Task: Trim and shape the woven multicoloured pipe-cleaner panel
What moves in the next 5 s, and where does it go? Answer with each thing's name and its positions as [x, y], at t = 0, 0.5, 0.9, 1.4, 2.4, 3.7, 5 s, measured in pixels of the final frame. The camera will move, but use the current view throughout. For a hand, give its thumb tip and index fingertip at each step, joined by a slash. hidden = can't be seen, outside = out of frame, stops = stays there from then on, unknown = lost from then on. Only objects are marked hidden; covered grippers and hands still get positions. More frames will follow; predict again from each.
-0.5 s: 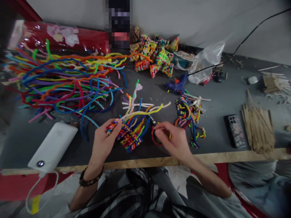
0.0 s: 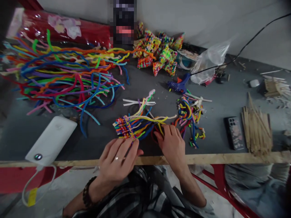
woven multicoloured pipe-cleaner panel: [127, 130] [127, 127] [130, 120] [124, 110] [124, 113] [127, 118] [126, 120]
red and yellow scissors: [159, 129] [170, 143] [171, 145] [160, 150] [156, 151] [148, 156] [146, 157]
left hand: [139, 149]/[137, 140] [131, 142]/[136, 137] [135, 136]/[140, 131] [129, 124]/[135, 119] [132, 131]/[138, 129] [133, 136]/[141, 135] [134, 139]/[139, 139]
right hand: [157, 132]/[161, 130] [165, 139]/[164, 148] [166, 144]/[162, 145] [161, 162]/[151, 149] [154, 151]/[147, 153] [146, 154]/[136, 155] [142, 153]/[139, 164]

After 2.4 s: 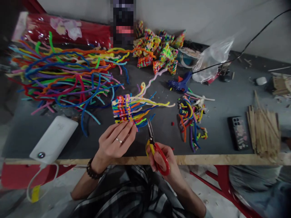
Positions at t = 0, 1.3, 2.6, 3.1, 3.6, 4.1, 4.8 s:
woven multicoloured pipe-cleaner panel: [124, 112] [127, 117] [126, 119] [128, 121] [129, 121] [129, 122] [130, 119]
red and yellow scissors: [156, 150] [147, 156] [145, 156] [146, 156] [147, 157] [146, 156] [148, 155]
left hand: [131, 130]/[138, 128] [133, 135]/[140, 134] [133, 138]/[139, 138] [134, 141]/[140, 139] [135, 141]/[140, 141] [135, 144]/[140, 142] [136, 138]/[141, 136]
right hand: [154, 150]/[147, 152] [145, 153]/[135, 154] [141, 152]/[139, 163] [142, 152]/[140, 162] [145, 152]/[138, 161] [138, 153]/[137, 163] [149, 150]/[137, 159]

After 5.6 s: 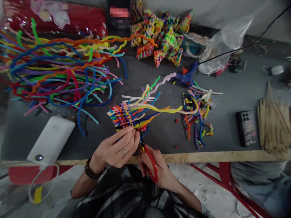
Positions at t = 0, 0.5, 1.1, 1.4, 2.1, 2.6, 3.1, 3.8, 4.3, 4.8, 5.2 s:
woven multicoloured pipe-cleaner panel: [124, 119] [125, 120] [122, 118] [124, 119] [125, 120] [111, 111] [109, 116] [113, 119] [119, 122] stops
red and yellow scissors: [146, 155] [149, 156] [151, 160] [151, 160] [150, 158] [149, 158] [155, 139] [176, 143] [154, 157] [146, 157] [147, 156]
left hand: [133, 143]/[140, 135] [134, 143]/[141, 136] [130, 139]/[137, 134] [131, 142]/[139, 137] [132, 144]/[139, 138] [123, 132]/[131, 127] [120, 135]/[126, 131] [125, 139]/[131, 134] [128, 143]/[134, 138] [128, 143]/[136, 136] [129, 146]/[135, 138]
right hand: [141, 153]/[140, 163] [144, 153]/[145, 163] [157, 161]/[138, 167] [151, 160]/[141, 166] [148, 154]/[142, 164] [149, 154]/[138, 166] [141, 138]/[144, 138] [163, 139]/[165, 138] [147, 155]/[142, 151] [141, 157]/[134, 153] [143, 156]/[136, 155]

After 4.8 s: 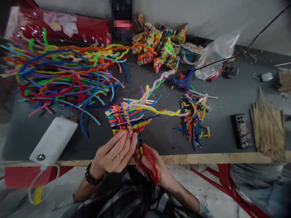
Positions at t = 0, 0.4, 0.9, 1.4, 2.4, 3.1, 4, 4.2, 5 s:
woven multicoloured pipe-cleaner panel: [122, 121] [123, 123] [124, 123] [120, 122] [123, 124] [124, 125] [124, 125] [125, 126] [125, 127]
right hand: [142, 156]/[135, 153] [143, 155]/[136, 155] [142, 152]/[139, 157] [139, 151]/[138, 158] [138, 154]/[138, 164] [139, 153]/[138, 164] [139, 153]/[138, 164] [143, 152]/[138, 160] [140, 152]/[137, 160]

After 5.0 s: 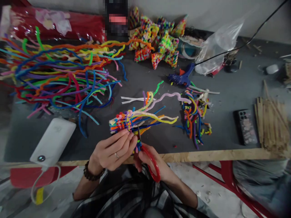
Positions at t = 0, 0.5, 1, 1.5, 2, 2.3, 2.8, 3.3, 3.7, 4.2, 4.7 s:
woven multicoloured pipe-cleaner panel: [123, 126] [124, 126] [123, 127] [120, 126] [121, 127] [121, 126] [120, 126] [122, 128] [121, 128] [116, 128] [119, 130]
red and yellow scissors: [145, 155] [146, 156] [144, 157] [147, 159] [144, 157] [147, 157] [145, 154] [145, 156] [146, 156] [150, 159] [148, 156]
left hand: [129, 143]/[137, 139] [129, 143]/[137, 140] [129, 143]/[137, 141] [127, 141]/[135, 139] [129, 141]/[136, 138] [129, 142]/[136, 140] [128, 141]/[136, 139] [130, 145]/[137, 142] [127, 143]/[136, 140] [121, 140]/[130, 140] [124, 141]/[132, 141]
right hand: [139, 152]/[136, 159] [138, 152]/[135, 157] [134, 155]/[136, 162] [142, 155]/[134, 168] [134, 156]/[137, 169] [139, 152]/[138, 166] [138, 151]/[137, 166] [134, 158]/[136, 164] [136, 155]/[139, 161] [148, 155]/[136, 170] [145, 154]/[138, 165]

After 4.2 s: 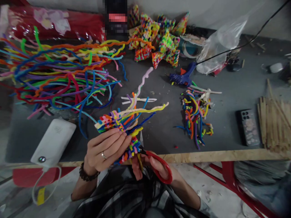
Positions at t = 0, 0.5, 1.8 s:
left hand: [122, 142]/[131, 142] [124, 142]/[133, 143] [128, 141]/[135, 140]
right hand: [148, 156]/[136, 171] [145, 156]/[139, 167] [139, 156]/[140, 167]

